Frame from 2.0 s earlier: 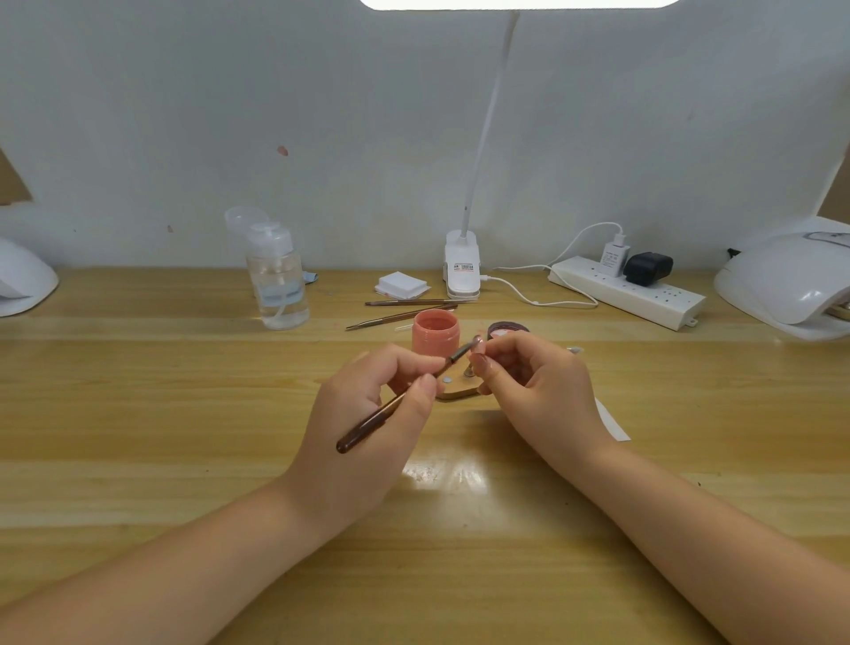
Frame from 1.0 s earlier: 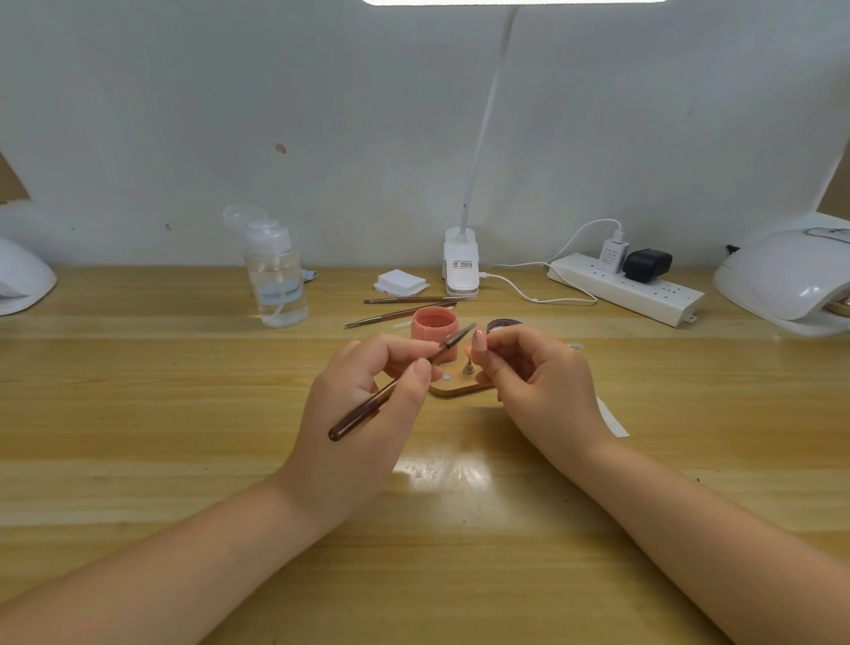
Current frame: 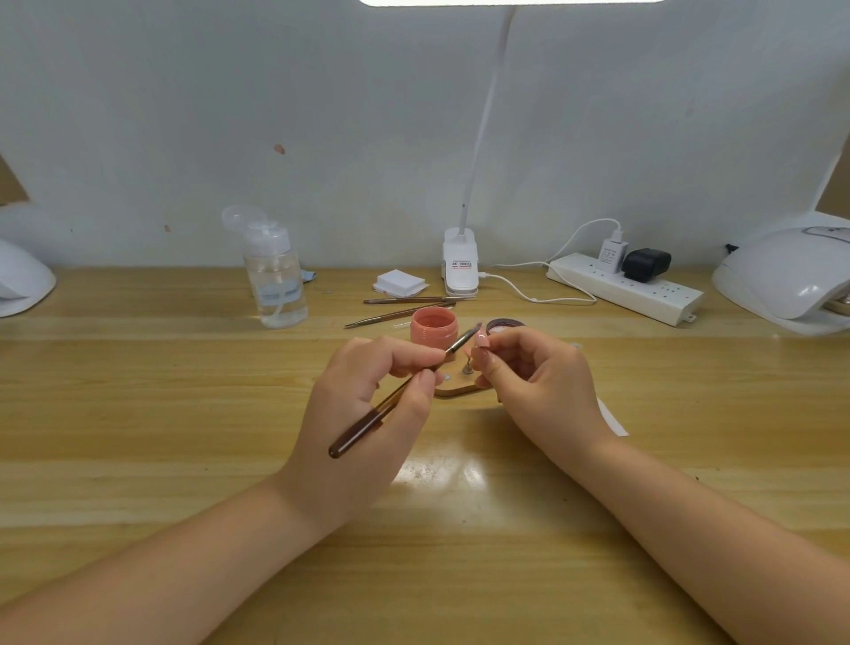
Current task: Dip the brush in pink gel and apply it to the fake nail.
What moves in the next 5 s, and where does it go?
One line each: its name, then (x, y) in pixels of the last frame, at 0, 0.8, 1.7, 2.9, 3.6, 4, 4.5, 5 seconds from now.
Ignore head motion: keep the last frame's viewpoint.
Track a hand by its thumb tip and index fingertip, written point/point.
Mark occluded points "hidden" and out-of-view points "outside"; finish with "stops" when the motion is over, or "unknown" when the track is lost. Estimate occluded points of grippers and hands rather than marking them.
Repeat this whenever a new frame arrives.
brown-handled nail brush: (402, 391) (403, 389) (388, 400) (397, 378) (391, 384) (382, 398) (383, 391) (377, 386)
pink fake nail on a metal stand: (482, 342) (484, 342) (492, 321) (480, 321) stops
left hand: (430, 373)/(448, 363) (432, 371)/(449, 359) (414, 369)/(440, 371) (424, 357)/(444, 336) (421, 360)/(445, 350) (413, 367)/(438, 363) (407, 361)/(432, 357) (404, 355)/(427, 348)
right hand: (475, 354)/(473, 347) (474, 354)/(473, 346) (487, 332)/(486, 324) (471, 335)/(473, 331) stops

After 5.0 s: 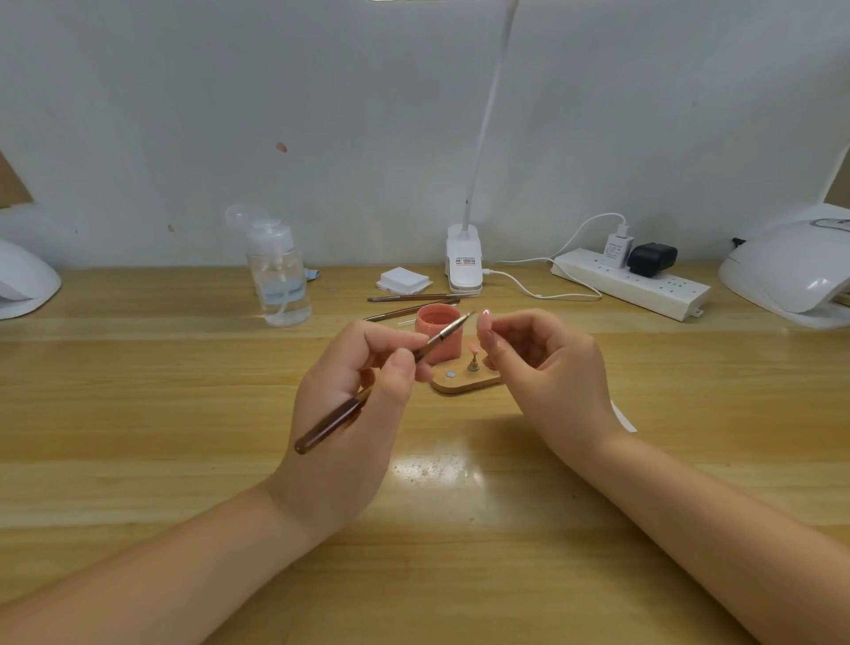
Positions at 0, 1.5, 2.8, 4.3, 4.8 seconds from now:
brown-handled nail brush: (384, 383) (393, 398) (391, 399) (398, 382) (400, 386)
left hand: (410, 351)/(433, 345) (422, 365)/(446, 358) (416, 365)/(443, 370) (425, 358)/(446, 345) (428, 366)/(450, 359)

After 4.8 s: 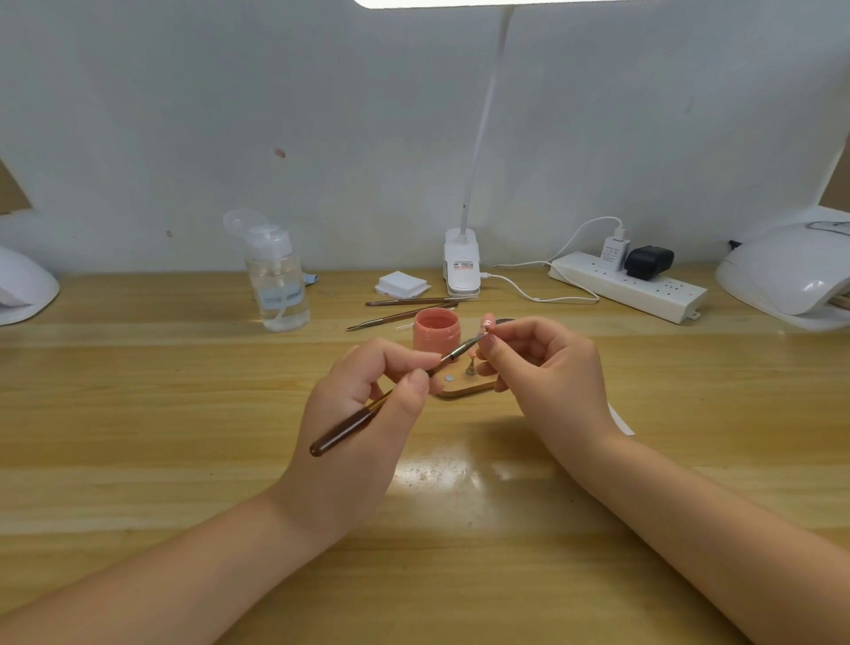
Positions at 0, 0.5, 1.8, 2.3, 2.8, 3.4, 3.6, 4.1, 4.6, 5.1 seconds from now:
left hand: (425, 371)/(447, 364) (433, 369)/(455, 357) (420, 370)/(442, 363) (435, 371)/(457, 356) (425, 373)/(452, 369) (413, 362)/(429, 346) (422, 366)/(436, 353) (423, 372)/(440, 365) (423, 374)/(443, 368) (428, 377)/(448, 365)

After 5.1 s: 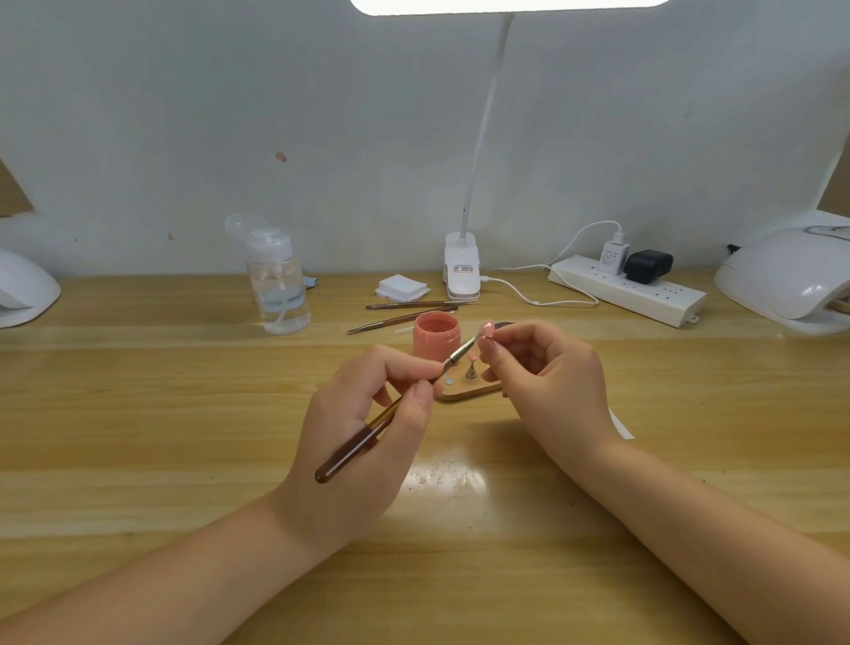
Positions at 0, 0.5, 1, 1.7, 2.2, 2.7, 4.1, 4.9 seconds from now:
brown-handled nail brush: (397, 407) (381, 392) (390, 388) (383, 404) (367, 374) (369, 376) (367, 376) (594, 351)
pink fake nail on a metal stand: (487, 331) (499, 328) (454, 352) (483, 325) (446, 361) (447, 372) (430, 369) (733, 284)
wooden nail display holder: (482, 387) (482, 387) (482, 387) (482, 387) (482, 387) (482, 387) (478, 386) (794, 319)
left hand: (428, 380)/(448, 369) (409, 369)/(430, 362) (418, 367)/(433, 345) (408, 377)/(426, 376) (383, 356)/(401, 348) (385, 358)/(403, 352) (383, 357)/(403, 352) (619, 336)/(636, 334)
right hand: (478, 343)/(482, 339) (493, 338)/(494, 337) (461, 360)/(458, 358) (487, 338)/(487, 339) (447, 360)/(451, 374) (449, 373)/(465, 386) (507, 398)/(517, 376) (813, 357)/(843, 348)

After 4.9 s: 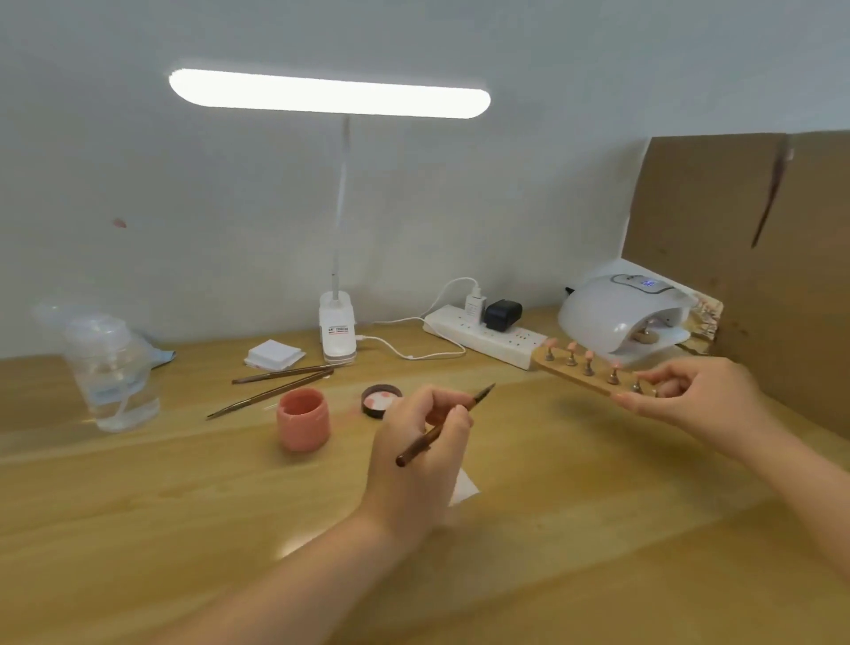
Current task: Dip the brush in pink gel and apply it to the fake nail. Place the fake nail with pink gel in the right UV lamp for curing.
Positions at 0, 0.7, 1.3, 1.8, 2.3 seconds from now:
brown-handled nail brush: (444, 426) (530, 389) stops
wooden nail display holder: (594, 375) (689, 345) (664, 336) (654, 334) (654, 334)
left hand: (463, 410)/(477, 406) (537, 381)/(554, 379) (545, 377)/(554, 377) (542, 375)/(553, 377) (535, 380)/(550, 377)
right hand: (614, 399)/(633, 389) (686, 351)/(730, 378) (660, 331)/(667, 346) (671, 289)/(679, 296) (642, 294)/(635, 258)

